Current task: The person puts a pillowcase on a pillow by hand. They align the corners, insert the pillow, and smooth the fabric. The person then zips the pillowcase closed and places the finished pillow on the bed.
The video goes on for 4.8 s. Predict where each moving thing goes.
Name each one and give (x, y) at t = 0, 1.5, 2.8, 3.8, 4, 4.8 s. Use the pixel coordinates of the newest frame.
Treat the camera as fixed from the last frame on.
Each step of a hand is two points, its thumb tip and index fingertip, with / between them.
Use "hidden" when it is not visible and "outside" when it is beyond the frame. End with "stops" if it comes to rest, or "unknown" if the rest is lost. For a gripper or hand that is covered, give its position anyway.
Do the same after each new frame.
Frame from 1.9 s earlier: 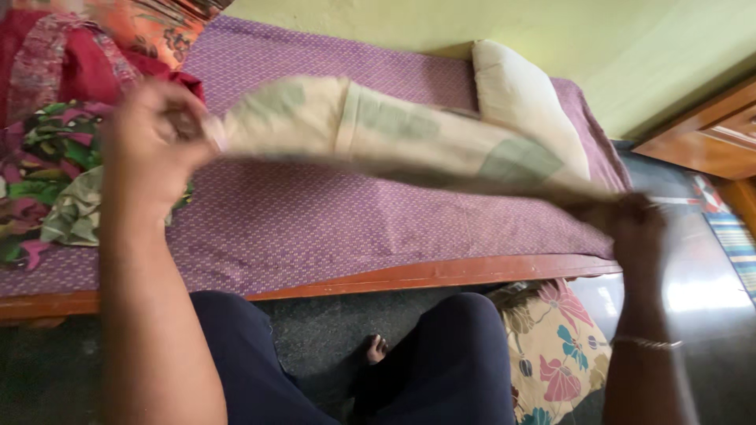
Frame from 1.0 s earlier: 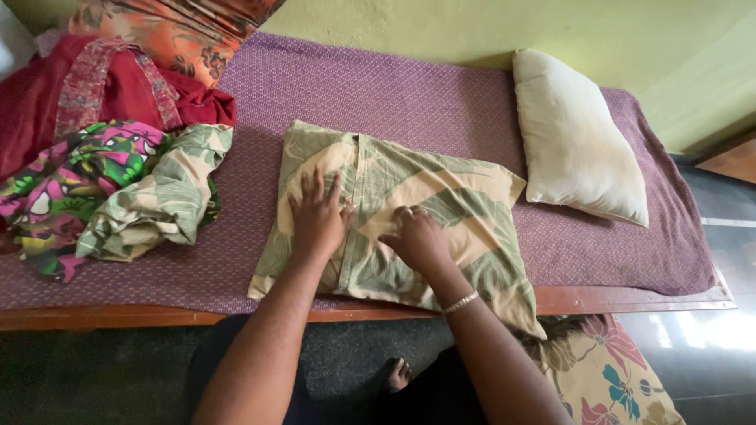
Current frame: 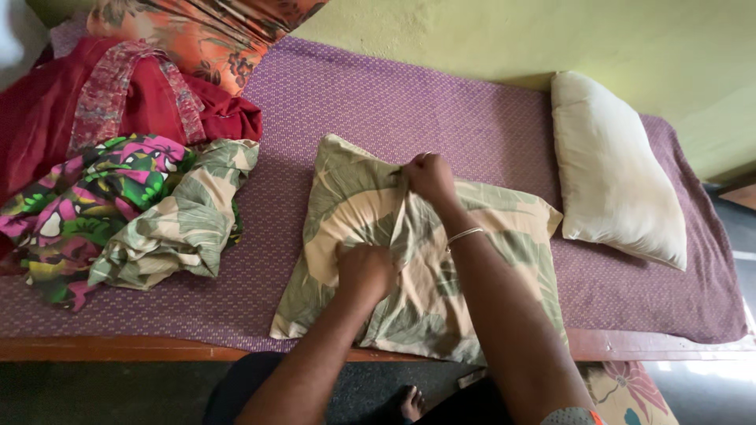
pillow in green leaf-print pillowcase: (425, 257) (421, 253) (421, 249) (413, 247) stops
left hand: (399, 263)/(385, 266) (385, 265)/(383, 269) (402, 234)/(390, 230) (390, 237)/(383, 234) (391, 241)/(385, 238) (396, 239)/(393, 236)
right hand: (409, 168)/(412, 172) (393, 150)/(396, 152) (413, 168)/(410, 161) (409, 172)/(405, 167) (406, 179)/(406, 169) (425, 183)/(426, 161)

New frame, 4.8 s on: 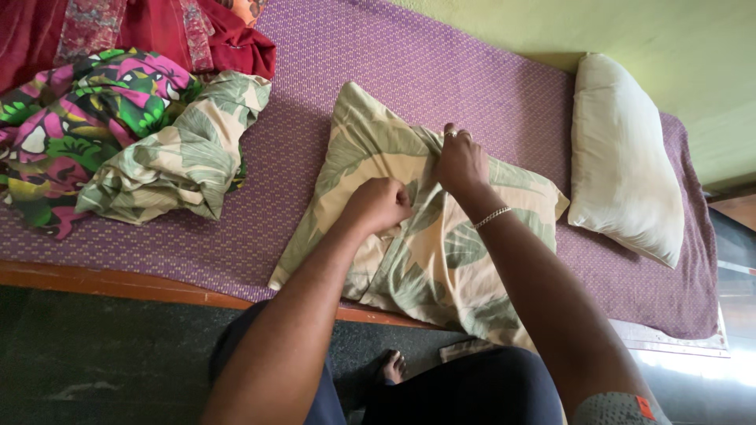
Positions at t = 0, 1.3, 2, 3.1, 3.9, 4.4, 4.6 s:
pillow in green leaf-print pillowcase: (421, 220) (435, 224) (440, 240) (430, 254) (442, 257) (434, 258) (428, 255)
left hand: (409, 210)/(404, 207) (393, 224)/(388, 232) (372, 231)/(351, 233) (355, 194)/(337, 139) (409, 190)/(386, 152) (412, 212)/(389, 169) (413, 210)/(389, 170)
right hand: (445, 153)/(449, 129) (397, 284)/(398, 271) (354, 310)/(348, 303) (335, 373)/(330, 367) (352, 369)/(340, 350) (477, 224)/(503, 198) (495, 204)/(513, 191)

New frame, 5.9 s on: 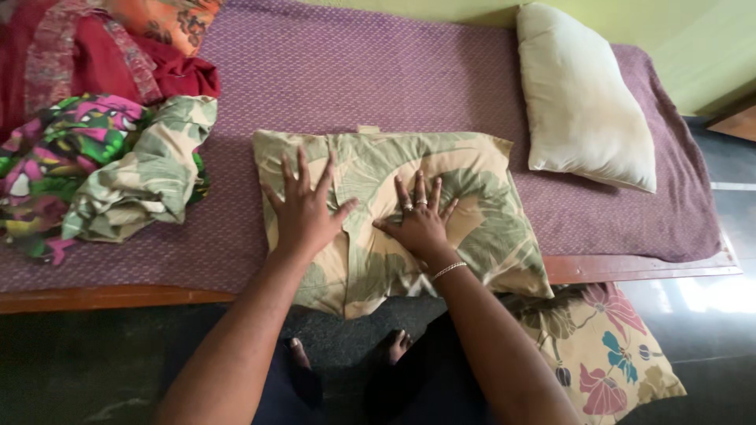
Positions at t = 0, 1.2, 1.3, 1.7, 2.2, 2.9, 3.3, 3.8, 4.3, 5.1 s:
pillow in green leaf-print pillowcase: (396, 218) (376, 144) (370, 152) (377, 161) (376, 147) (379, 153) (376, 152) stops
left hand: (354, 204)/(328, 158) (298, 150)/(224, 109) (310, 167)/(250, 126) (367, 197)/(348, 150) (366, 195)/(349, 153) (352, 226)/(344, 215) (334, 224)/(334, 226) (324, 224)/(312, 219) (305, 205)/(293, 214) (265, 189)/(270, 191)
right hand: (370, 224)/(397, 177) (477, 175)/(528, 156) (453, 183)/(501, 155) (395, 205)/(413, 162) (385, 223)/(399, 164) (470, 244)/(472, 221) (471, 233)/(475, 228) (475, 233)/(470, 225) (436, 224)/(448, 216) (452, 214)/(450, 214)

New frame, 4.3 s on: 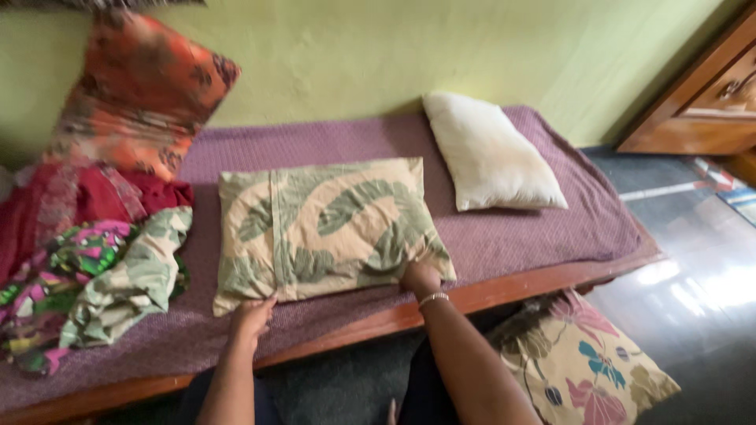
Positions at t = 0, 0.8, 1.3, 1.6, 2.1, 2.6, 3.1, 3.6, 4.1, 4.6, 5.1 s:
pillow in green leaf-print pillowcase: (328, 230) (329, 232) (335, 241) (329, 261) (326, 272) (327, 262) (321, 268) (326, 269) (327, 271) stops
left hand: (280, 296)/(273, 308) (244, 291)/(249, 292) (239, 323)/(242, 328) (223, 348)/(219, 362) (270, 304)/(227, 280) (284, 295)/(246, 275) (278, 313)/(239, 289) (290, 344)/(245, 314) (310, 269)/(280, 237) (305, 271)/(277, 247) (284, 284)/(264, 259)
right hand: (400, 284)/(410, 276) (410, 271)/(408, 272) (427, 282)/(427, 291) (423, 293)/(428, 305) (384, 279)/(407, 252) (380, 283)/(409, 243) (372, 289)/(400, 243) (367, 324)/(386, 263) (368, 329)/(387, 265) (368, 329)/(386, 263) (378, 280)/(413, 244)

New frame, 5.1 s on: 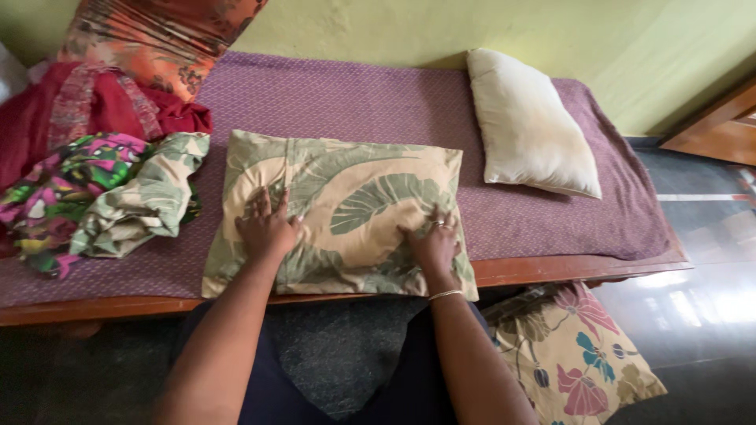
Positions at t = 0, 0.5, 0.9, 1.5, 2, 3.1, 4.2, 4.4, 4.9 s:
left hand: (300, 215)/(283, 187) (296, 220)/(270, 194) (297, 221)/(271, 196) (322, 213)/(290, 187) (317, 217)/(283, 190) (302, 202)/(302, 205) (305, 265)/(290, 263) (288, 254)/(274, 260) (323, 240)/(293, 191)
right hand: (395, 230)/(438, 199) (397, 232)/(438, 205) (401, 229)/(443, 202) (390, 229)/(428, 196) (376, 213)/(413, 176) (322, 191)/(342, 166) (296, 187)/(294, 161) (298, 189)/(296, 163) (301, 194)/(298, 163)

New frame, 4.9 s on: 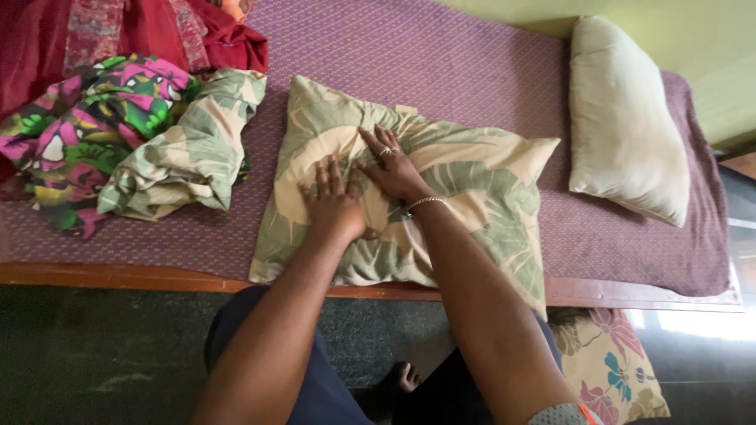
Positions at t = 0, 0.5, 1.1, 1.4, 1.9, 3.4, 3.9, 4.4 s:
pillow in green leaf-print pillowcase: (405, 201) (404, 197) (402, 203) (416, 206) (410, 205) (418, 227) stops
left hand: (380, 234)/(352, 165) (383, 242)/(350, 157) (379, 242)/(353, 156) (387, 262)/(385, 190) (375, 259)/(376, 191) (392, 179)/(379, 137) (355, 172)/(366, 139) (364, 168)/(363, 144)
right hand: (359, 168)/(362, 128) (495, 213)/(524, 190) (493, 212)/(538, 190) (455, 279)/(490, 212) (461, 270)/(503, 214) (394, 260)/(411, 200) (423, 179)/(442, 147) (481, 160)/(508, 155)

